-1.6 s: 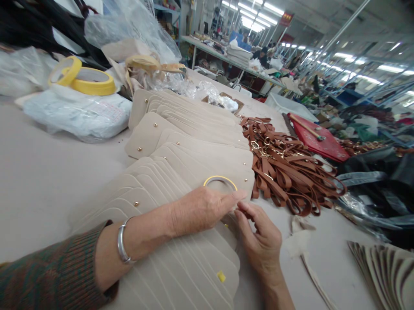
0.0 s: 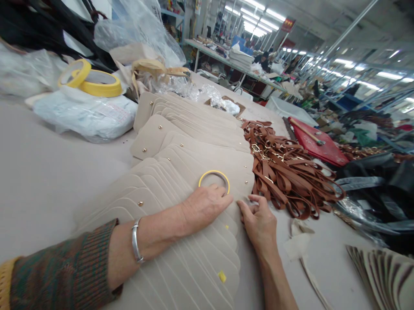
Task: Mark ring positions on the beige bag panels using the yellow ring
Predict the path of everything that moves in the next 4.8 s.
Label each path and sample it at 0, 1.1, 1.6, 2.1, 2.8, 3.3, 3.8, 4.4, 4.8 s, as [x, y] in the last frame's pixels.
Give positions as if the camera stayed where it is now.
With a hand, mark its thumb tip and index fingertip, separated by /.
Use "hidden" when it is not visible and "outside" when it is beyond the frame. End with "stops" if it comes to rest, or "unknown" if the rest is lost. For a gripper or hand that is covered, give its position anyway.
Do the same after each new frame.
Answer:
thin yellow tape ring: [214, 184] [226, 182] [227, 185] [225, 184] [218, 184] [219, 184] [223, 185] [221, 182] [217, 181]
left hand: [221, 203]/[222, 207] [237, 203]/[249, 192] [237, 206]/[234, 208] [236, 203]/[233, 206] [228, 204]/[226, 204] [225, 203]/[227, 207] [231, 207]/[244, 199] [233, 199]/[232, 202] [226, 198]/[225, 202]
right hand: [241, 201]/[245, 199] [247, 208]/[247, 199] [246, 210]/[242, 210] [246, 205]/[246, 208] [245, 206]/[247, 203] [240, 211]/[236, 212] [245, 211]/[243, 203] [239, 200]/[238, 204] [247, 198]/[245, 199]

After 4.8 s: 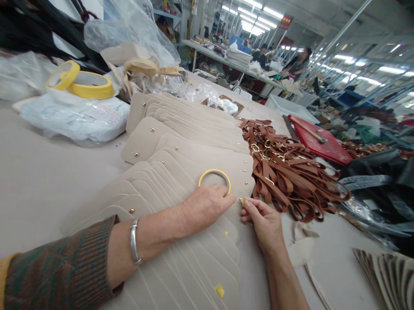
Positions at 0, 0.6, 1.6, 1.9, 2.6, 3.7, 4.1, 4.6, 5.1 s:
thin yellow tape ring: [215, 183] [214, 185] [215, 175] [220, 182] [223, 186] [210, 183] [210, 183] [220, 184] [221, 186]
left hand: [224, 202]/[223, 206] [222, 202]/[222, 207] [223, 193]/[226, 194] [234, 205]/[245, 192] [236, 205]/[234, 210] [220, 199]/[220, 203] [219, 199]/[221, 202] [230, 205]/[247, 193] [232, 208]/[233, 208]
right hand: [246, 201]/[244, 202] [244, 198]/[248, 198] [240, 212]/[237, 214] [242, 208]/[240, 199] [245, 201]/[244, 206] [241, 211]/[243, 213] [238, 210]/[236, 213] [246, 209]/[242, 204] [242, 210]/[238, 210]

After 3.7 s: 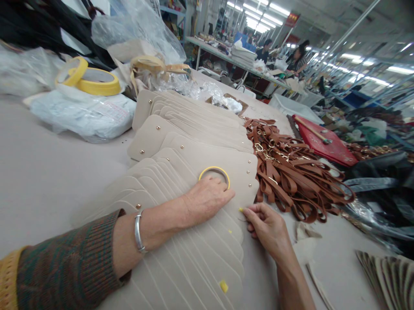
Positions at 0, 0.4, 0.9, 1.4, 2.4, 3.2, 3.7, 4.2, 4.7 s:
thin yellow tape ring: [214, 181] [214, 181] [224, 182] [226, 184] [218, 181] [217, 166] [208, 167] [203, 173] [219, 170]
left hand: [224, 197]/[223, 200] [223, 196]/[225, 200] [234, 203]/[251, 191] [236, 206]/[237, 206] [226, 197]/[226, 202] [226, 184]/[226, 184] [218, 181]/[219, 183] [209, 189]/[212, 193] [220, 188]/[224, 192]
right hand: [244, 209]/[246, 211] [241, 208]/[239, 211] [249, 207]/[245, 202] [246, 208]/[242, 207] [244, 196]/[243, 200] [244, 197]/[241, 199] [237, 210]/[235, 216] [243, 198]/[241, 195] [249, 196]/[247, 195]

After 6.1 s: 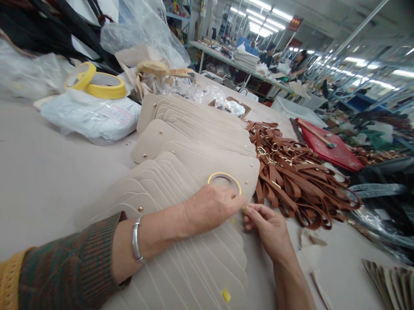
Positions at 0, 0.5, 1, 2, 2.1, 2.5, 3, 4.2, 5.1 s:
thin yellow tape ring: [224, 185] [220, 185] [219, 186] [224, 182] [222, 180] [224, 180] [215, 178] [216, 167] [214, 172]
left hand: [236, 205]/[233, 208] [230, 206]/[229, 208] [229, 205]/[228, 207] [236, 204]/[241, 197] [232, 200]/[235, 200] [235, 196]/[234, 201] [225, 195]/[225, 197] [226, 181]/[228, 185] [221, 189]/[224, 193]
right hand: [245, 207]/[243, 209] [238, 205]/[237, 211] [241, 209]/[239, 211] [245, 203]/[239, 204] [246, 203]/[240, 203] [251, 190]/[249, 194] [244, 194]/[243, 198] [240, 207]/[237, 213] [254, 192]/[252, 193]

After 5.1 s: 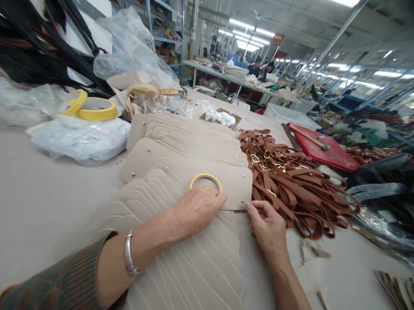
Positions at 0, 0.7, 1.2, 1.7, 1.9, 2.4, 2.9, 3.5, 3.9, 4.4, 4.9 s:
thin yellow tape ring: [206, 186] [214, 187] [218, 189] [219, 191] [210, 186] [208, 187] [208, 189] [215, 189] [218, 190] [216, 189] [208, 185]
left hand: [213, 204]/[217, 208] [228, 205]/[235, 190] [226, 209]/[232, 206] [228, 208]/[229, 212] [220, 202]/[221, 205] [219, 203]/[220, 206] [215, 206]/[220, 208] [230, 208]/[241, 194] [231, 210]/[233, 207] [228, 205]/[226, 209] [219, 200]/[218, 204]
right hand: [248, 204]/[247, 205] [247, 208]/[245, 204] [240, 212]/[234, 214] [236, 208]/[238, 214] [232, 214]/[234, 220] [231, 214]/[235, 213] [231, 215]/[229, 217] [239, 211]/[237, 203] [239, 211]/[232, 211] [239, 201]/[239, 205] [233, 202]/[233, 206]

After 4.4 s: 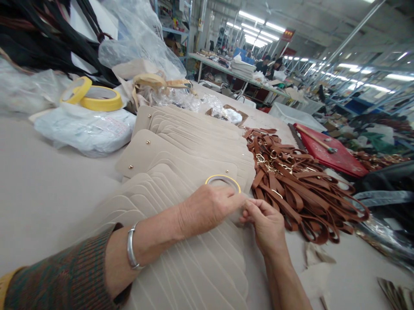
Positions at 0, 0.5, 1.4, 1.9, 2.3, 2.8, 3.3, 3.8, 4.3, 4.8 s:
thin yellow tape ring: [223, 187] [214, 183] [209, 172] [208, 174] [197, 183] [191, 192] [205, 189] [203, 186] [202, 189] [190, 188]
beige bag panel with studs: [196, 183] [196, 183] [196, 183] [193, 181] [183, 183] [181, 187] [177, 187] stops
left hand: [236, 205]/[233, 208] [225, 199]/[223, 203] [220, 185]/[222, 184] [218, 188]/[221, 189] [200, 202]/[208, 203] [195, 212]/[202, 214] [215, 204]/[222, 204] [209, 207]/[217, 201] [213, 207]/[214, 210] [202, 207]/[202, 210]
right hand: [246, 201]/[244, 205] [239, 201]/[238, 205] [245, 198]/[244, 196] [247, 200]/[230, 188] [246, 200]/[231, 187] [246, 201]/[231, 189] [235, 202]/[229, 196] [224, 208]/[215, 208] [222, 201]/[223, 207] [213, 213]/[214, 220]

